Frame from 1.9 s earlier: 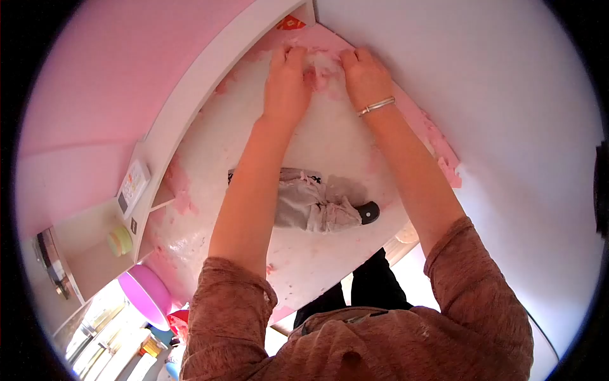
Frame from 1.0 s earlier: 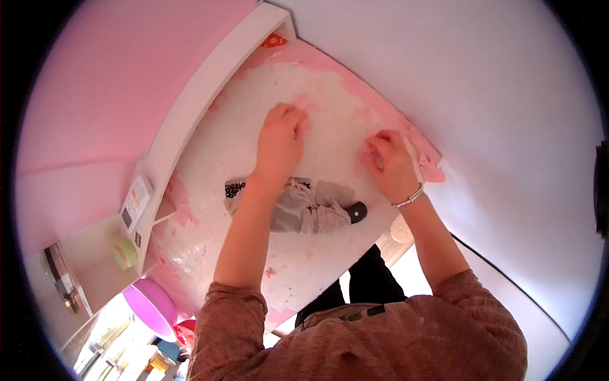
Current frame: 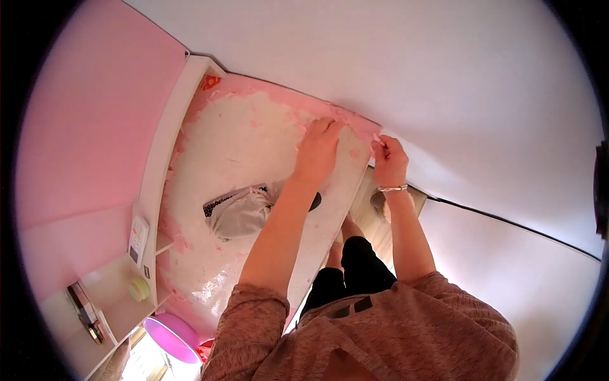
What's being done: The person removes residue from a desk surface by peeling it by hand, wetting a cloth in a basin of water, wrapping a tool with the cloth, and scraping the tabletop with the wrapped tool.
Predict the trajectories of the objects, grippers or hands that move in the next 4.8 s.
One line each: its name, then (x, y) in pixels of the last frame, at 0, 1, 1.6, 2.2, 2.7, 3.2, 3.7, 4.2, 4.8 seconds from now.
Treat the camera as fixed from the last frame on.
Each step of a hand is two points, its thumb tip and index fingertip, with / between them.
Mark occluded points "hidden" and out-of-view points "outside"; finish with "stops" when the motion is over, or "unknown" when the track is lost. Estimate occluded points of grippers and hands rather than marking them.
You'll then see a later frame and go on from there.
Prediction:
red bowl of pink scraps: (206, 351) (206, 351) (206, 351) (206, 351) (206, 351) (206, 351) (206, 351) (206, 351) (223, 350)
bunch of pink paper scraps: (378, 143) (393, 173) (350, 120) (228, 216) (217, 305) hidden hidden hidden hidden
left hand: (333, 139)/(341, 127) (304, 101)/(307, 95) (298, 143)/(302, 135) (205, 227)/(203, 221) (206, 300)/(209, 291) (206, 380)/outside (207, 378)/(204, 377) (218, 378)/(208, 378) (235, 367)/(232, 362)
right hand: (373, 145)/(376, 139) (388, 175)/(389, 169) (347, 130)/(345, 119) (234, 210)/(230, 201) (218, 312)/(202, 302) (223, 353)/(213, 350) (216, 308)/(215, 303) (244, 286)/(244, 280) (250, 314)/(251, 308)

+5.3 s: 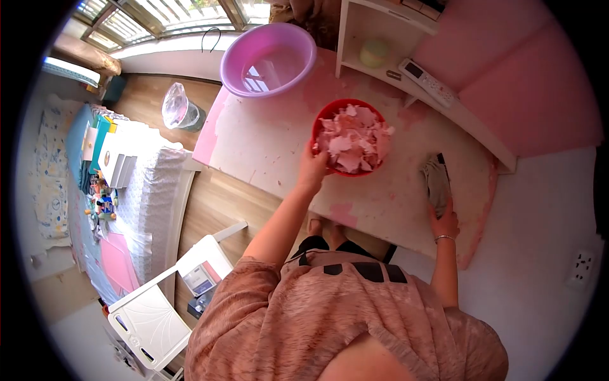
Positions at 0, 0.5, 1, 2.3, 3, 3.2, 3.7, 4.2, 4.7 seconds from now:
red bowl of pink scraps: (350, 138) (416, 153) (428, 159) stops
grey cloth: (436, 183) (440, 197) (447, 219) (291, 161) (299, 183) (302, 193) (313, 198) (308, 201) (322, 201)
black cleaver: (440, 186) (443, 199) (448, 225) (298, 169) (301, 195) (304, 202) (314, 208) (308, 210) (322, 210)
left hand: (326, 152)/(321, 136) (395, 161)/(390, 147) (384, 173)/(385, 155) (280, 125)/(282, 128) (288, 176)/(307, 179) (296, 180)/(314, 188) (306, 188)/(327, 194) (311, 189)/(325, 196) (324, 189)/(336, 199)
right hand: (430, 209)/(449, 199) (436, 225)/(450, 210) (435, 248)/(451, 242) (288, 210)/(294, 189) (279, 211)/(298, 203) (283, 213)/(305, 211) (293, 218)/(314, 220) (287, 219)/(311, 220) (298, 216)/(323, 220)

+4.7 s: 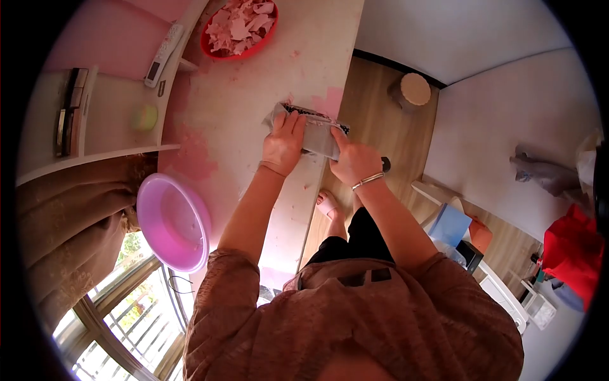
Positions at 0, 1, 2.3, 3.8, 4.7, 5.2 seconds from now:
grey cloth: (313, 134) (315, 126) (314, 139) (255, 150) (165, 230) (160, 237)
black cleaver: (323, 133) (324, 126) (322, 138) (249, 113) stops
left hand: (295, 134)/(304, 117) (297, 125)/(304, 109) (297, 137)/(301, 121) (243, 168)/(227, 156) (162, 245)/(161, 224) (162, 239)/(163, 232)
right hand: (335, 161)/(335, 129) (338, 151)/(337, 121) (339, 162)/(335, 131) (270, 133)/(263, 116) (135, 216)/(142, 214) (152, 239)/(155, 231)

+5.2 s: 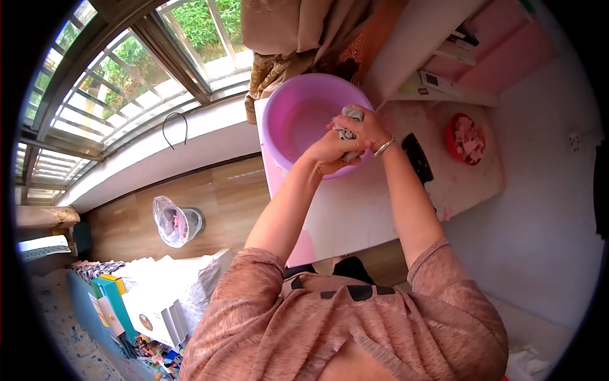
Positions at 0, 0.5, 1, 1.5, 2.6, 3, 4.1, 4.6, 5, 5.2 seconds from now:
grey cloth: (349, 130) (345, 121) (338, 126) (395, 160) (433, 194) (412, 213) (418, 192) (420, 216) (426, 218) (425, 222)
black cleaver: (419, 163) (419, 163) (419, 163) (419, 163) (419, 163) (419, 163) (419, 188) (418, 215) (422, 219) (421, 224)
left hand: (365, 141)/(364, 138) (353, 128)/(345, 114) (347, 135)/(338, 127) (376, 141)/(379, 140) (430, 156)/(424, 154) (407, 181)/(405, 174) (403, 182)/(421, 168) (411, 204)/(426, 194) (419, 206)/(433, 198) (420, 210)/(430, 202)
right hand: (336, 117)/(338, 117) (334, 81)/(340, 107) (335, 91)/(329, 112) (423, 142)/(411, 142) (454, 205)/(449, 208) (432, 216)/(431, 215) (421, 218)/(429, 210) (417, 241)/(436, 224) (421, 245)/(437, 227) (421, 248)/(436, 231)

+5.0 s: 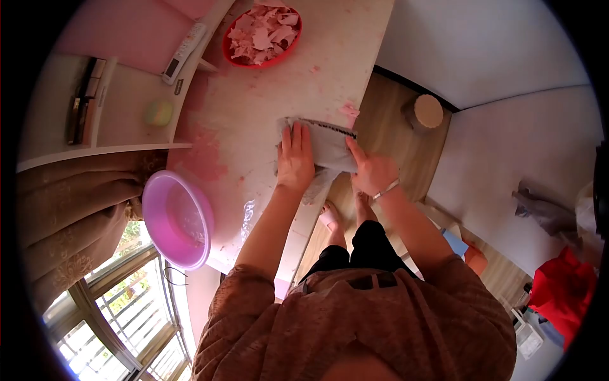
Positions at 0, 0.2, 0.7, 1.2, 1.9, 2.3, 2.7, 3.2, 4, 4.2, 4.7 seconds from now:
grey cloth: (324, 151) (329, 156) (326, 149) (326, 152) (334, 150) (330, 143) (327, 136) (328, 140) (332, 145) (336, 151) (336, 133)
black cleaver: (332, 148) (337, 153) (333, 146) (333, 150) (342, 147) (337, 138) (335, 132) (336, 137) (340, 145) (343, 152) (344, 132)
left hand: (303, 152)/(305, 128) (308, 155)/(308, 134) (300, 148)/(304, 126) (301, 157)/(304, 128) (310, 150)/(307, 130) (305, 141)/(302, 123) (305, 136)/(300, 121) (303, 137)/(305, 118) (310, 143)/(315, 122) (314, 146)/(319, 126) (313, 128)/(320, 107)
right hand: (359, 174)/(350, 140) (361, 178)/(353, 145) (358, 170)/(351, 140) (358, 179)/(351, 143) (372, 165)/(359, 131) (366, 156)/(354, 123) (360, 154)/(350, 119) (359, 163)/(355, 124) (360, 173)/(361, 138) (363, 176)/(365, 141) (366, 161)/(366, 124)

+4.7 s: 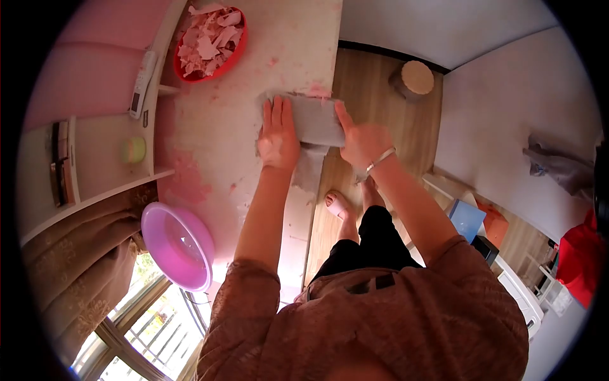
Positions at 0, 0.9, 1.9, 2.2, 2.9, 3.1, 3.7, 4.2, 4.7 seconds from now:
grey cloth: (309, 124) (308, 127) (298, 82) (299, 75) (290, 146) (271, 101) (230, 174) (226, 183) (242, 190)
black cleaver: (318, 121) (316, 126) (305, 76) (304, 70) (297, 141) (275, 95) (233, 167) (227, 176) (242, 183)
left hand: (284, 125)/(285, 101) (279, 132)/(284, 103) (275, 87)/(273, 67) (273, 80)/(272, 59) (267, 165)/(261, 136) (245, 120)/(239, 95) (221, 190)/(206, 179) (220, 199)/(203, 190) (234, 208)/(215, 200)
right hand: (350, 148)/(341, 106) (348, 152)/(339, 112) (342, 94)/(325, 58) (342, 86)/(326, 55) (333, 156)/(311, 120) (310, 104)/(285, 75) (262, 157)/(231, 144) (252, 161)/(221, 155) (278, 169)/(239, 162)

